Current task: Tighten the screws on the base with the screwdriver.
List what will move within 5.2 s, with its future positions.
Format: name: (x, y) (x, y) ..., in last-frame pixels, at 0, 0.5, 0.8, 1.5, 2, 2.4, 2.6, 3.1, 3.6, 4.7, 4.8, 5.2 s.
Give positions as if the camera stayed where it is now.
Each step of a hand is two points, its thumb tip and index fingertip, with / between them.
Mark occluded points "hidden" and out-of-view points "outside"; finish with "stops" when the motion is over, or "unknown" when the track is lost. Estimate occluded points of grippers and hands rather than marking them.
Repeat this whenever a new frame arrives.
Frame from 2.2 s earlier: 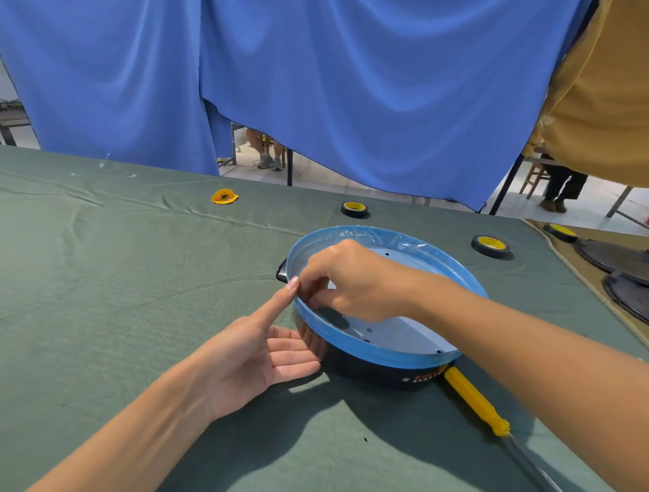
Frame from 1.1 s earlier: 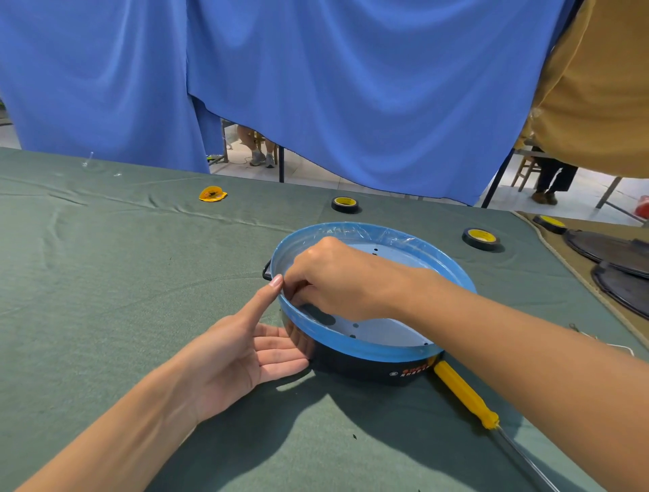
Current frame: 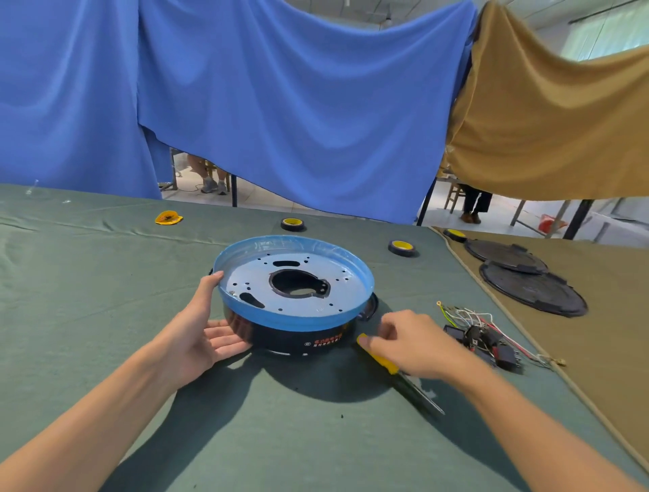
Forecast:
round blue and black cooker base: (294, 294) (281, 293) (281, 293) (297, 303) (317, 320) stops
yellow-handled screwdriver: (391, 367) (370, 275) (361, 275) (275, 223) (265, 228) (257, 233) (256, 234) (247, 233) stops
left hand: (231, 274)/(233, 321) (209, 267)/(217, 317) (207, 271)/(218, 321) (223, 267)/(219, 319) (237, 258)/(247, 303) (237, 260)/(249, 300) (237, 261)/(249, 303) (236, 260)/(245, 294) (237, 260)/(248, 297) (237, 260)/(244, 302) stops
right hand: (359, 337)/(386, 348) (342, 268)/(370, 290) (361, 288)/(367, 289) (272, 168)/(275, 226) (264, 196)/(278, 205) (249, 200)/(262, 208) (248, 202)/(262, 209) (241, 223)/(246, 221) (231, 218)/(244, 220) (228, 209)/(257, 212) (220, 219)/(252, 220) (222, 209)/(249, 212)

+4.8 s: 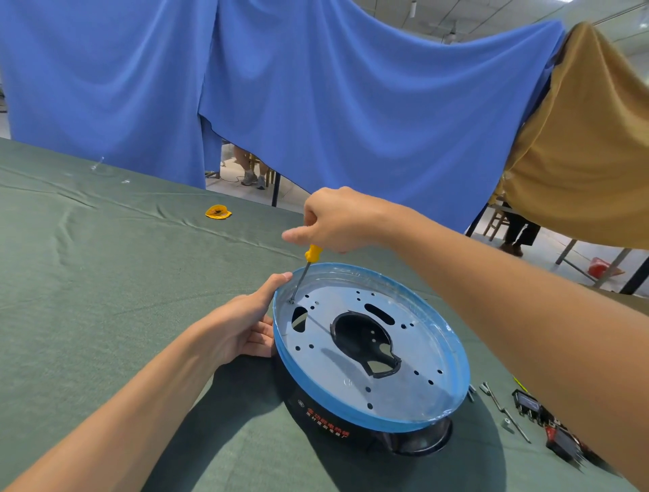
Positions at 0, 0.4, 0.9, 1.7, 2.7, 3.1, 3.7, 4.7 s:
round blue and black cooker base: (369, 356) (370, 356) (368, 356) (368, 356) (369, 357) (370, 357) (369, 356) (387, 380)
yellow-handled screwdriver: (313, 254) (308, 251) (310, 252) (311, 251) (302, 253) (305, 257) (308, 257) (310, 269)
small metal screw: (291, 301) (292, 302) (292, 302) (290, 302) (291, 304) (290, 304) (291, 304) (296, 332)
left hand: (292, 275)/(292, 321) (291, 276)/(292, 321) (291, 276)/(293, 322) (291, 276)/(291, 320) (295, 282)/(288, 321) (294, 281)/(289, 321) (295, 281)/(288, 321) (297, 311)/(290, 369)
right hand: (287, 232)/(320, 237) (289, 221)/(318, 229) (289, 222)/(320, 227) (305, 222)/(309, 218) (317, 243)/(303, 255) (279, 238)/(319, 245) (303, 238)/(306, 233) (276, 243)/(303, 246)

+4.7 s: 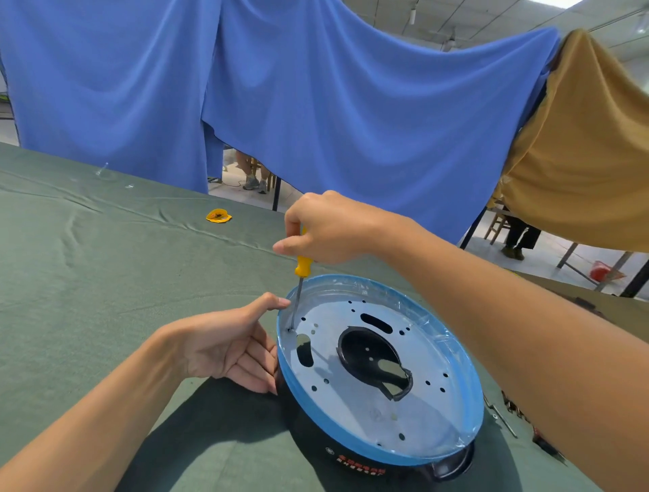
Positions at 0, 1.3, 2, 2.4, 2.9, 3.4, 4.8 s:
round blue and black cooker base: (377, 375) (379, 376) (380, 375) (378, 374) (379, 375) (379, 375) (386, 391)
yellow-handled screwdriver: (303, 269) (317, 285) (313, 290) (303, 302) (313, 290) (312, 283) (308, 312)
small metal screw: (291, 330) (290, 336) (290, 336) (290, 335) (289, 335) (290, 337) (294, 370)
left hand: (291, 309)/(285, 366) (297, 319)/(285, 361) (297, 319)/(283, 364) (296, 319)/(281, 367) (299, 323)/(285, 366) (297, 314)/(286, 365) (299, 314)/(280, 345)
right hand: (271, 244)/(297, 247) (312, 287)/(319, 282) (301, 281)/(326, 280) (297, 287)/(319, 275) (302, 280)/(310, 273) (292, 254)/(321, 272) (297, 284)/(318, 302)

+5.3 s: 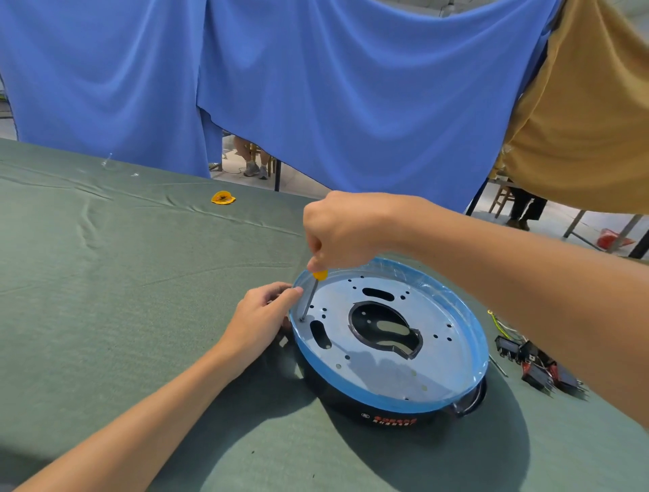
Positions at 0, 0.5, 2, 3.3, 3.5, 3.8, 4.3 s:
yellow-handled screwdriver: (319, 275) (322, 277) (310, 281) (316, 272) (320, 273) (316, 272) (330, 253)
left hand: (299, 288)/(310, 301) (298, 289)/(304, 316) (297, 292)/(296, 319) (298, 289)/(302, 318) (296, 291)/(299, 318) (298, 284)/(304, 290) (320, 316)/(313, 301)
right hand: (307, 262)/(335, 257) (315, 257)/(338, 271) (304, 271)/(325, 270) (319, 250)/(326, 255) (323, 252)/(333, 265) (305, 241)/(335, 245) (322, 222)/(343, 225)

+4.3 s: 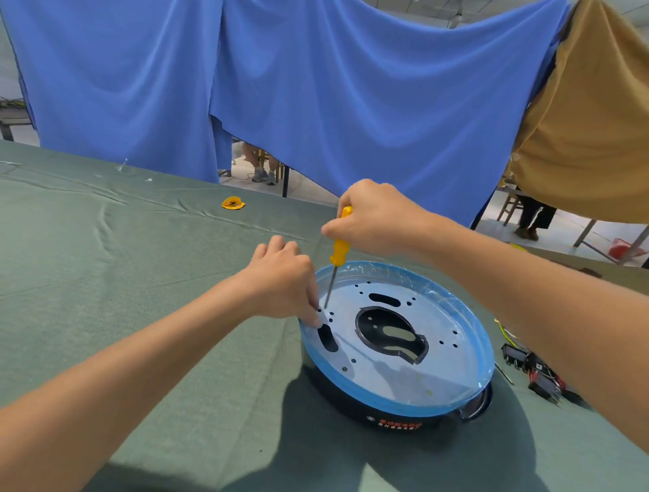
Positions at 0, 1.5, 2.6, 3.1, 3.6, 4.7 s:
yellow-handled screwdriver: (338, 258) (355, 279) (327, 277) (325, 279) (313, 274) (324, 283)
left hand: (327, 319)/(320, 304) (302, 306)/(298, 307) (296, 305)/(314, 292) (295, 306)/(313, 292) (296, 303)/(323, 309) (299, 300)/(318, 297)
right hand: (330, 227)/(350, 231) (340, 246)/(359, 258) (315, 243)/(334, 258) (311, 250)/(332, 257) (285, 245)/(318, 244) (326, 260)/(341, 281)

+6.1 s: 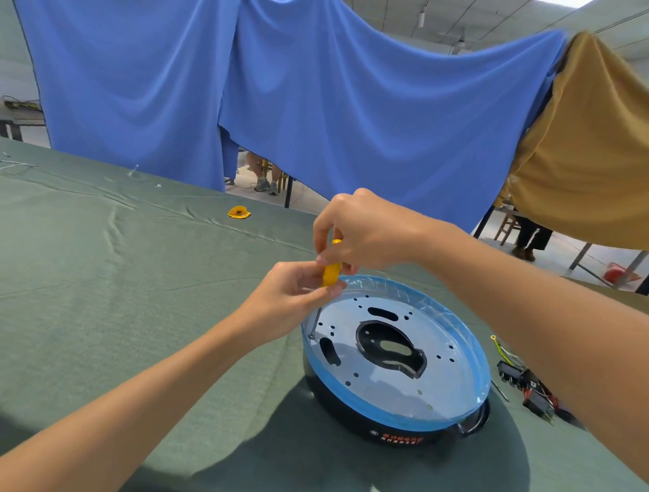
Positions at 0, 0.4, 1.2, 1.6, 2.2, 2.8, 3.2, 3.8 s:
yellow-handled screwdriver: (330, 279) (326, 279) (326, 287) (322, 287) (327, 286) (325, 285) (327, 288) (329, 294)
left hand: (340, 291)/(352, 274) (335, 292)/(347, 273) (342, 304)/(334, 289) (328, 308)/(326, 298) (330, 312)/(338, 306) (326, 313)/(331, 308) (320, 311)/(316, 280) (309, 303)/(293, 342)
right hand: (320, 255)/(322, 255) (314, 255)/(328, 259) (309, 254)/(333, 261) (303, 258)/(333, 260) (315, 262)/(329, 265) (303, 268)/(331, 266) (308, 256)/(339, 255) (325, 271)/(341, 272)

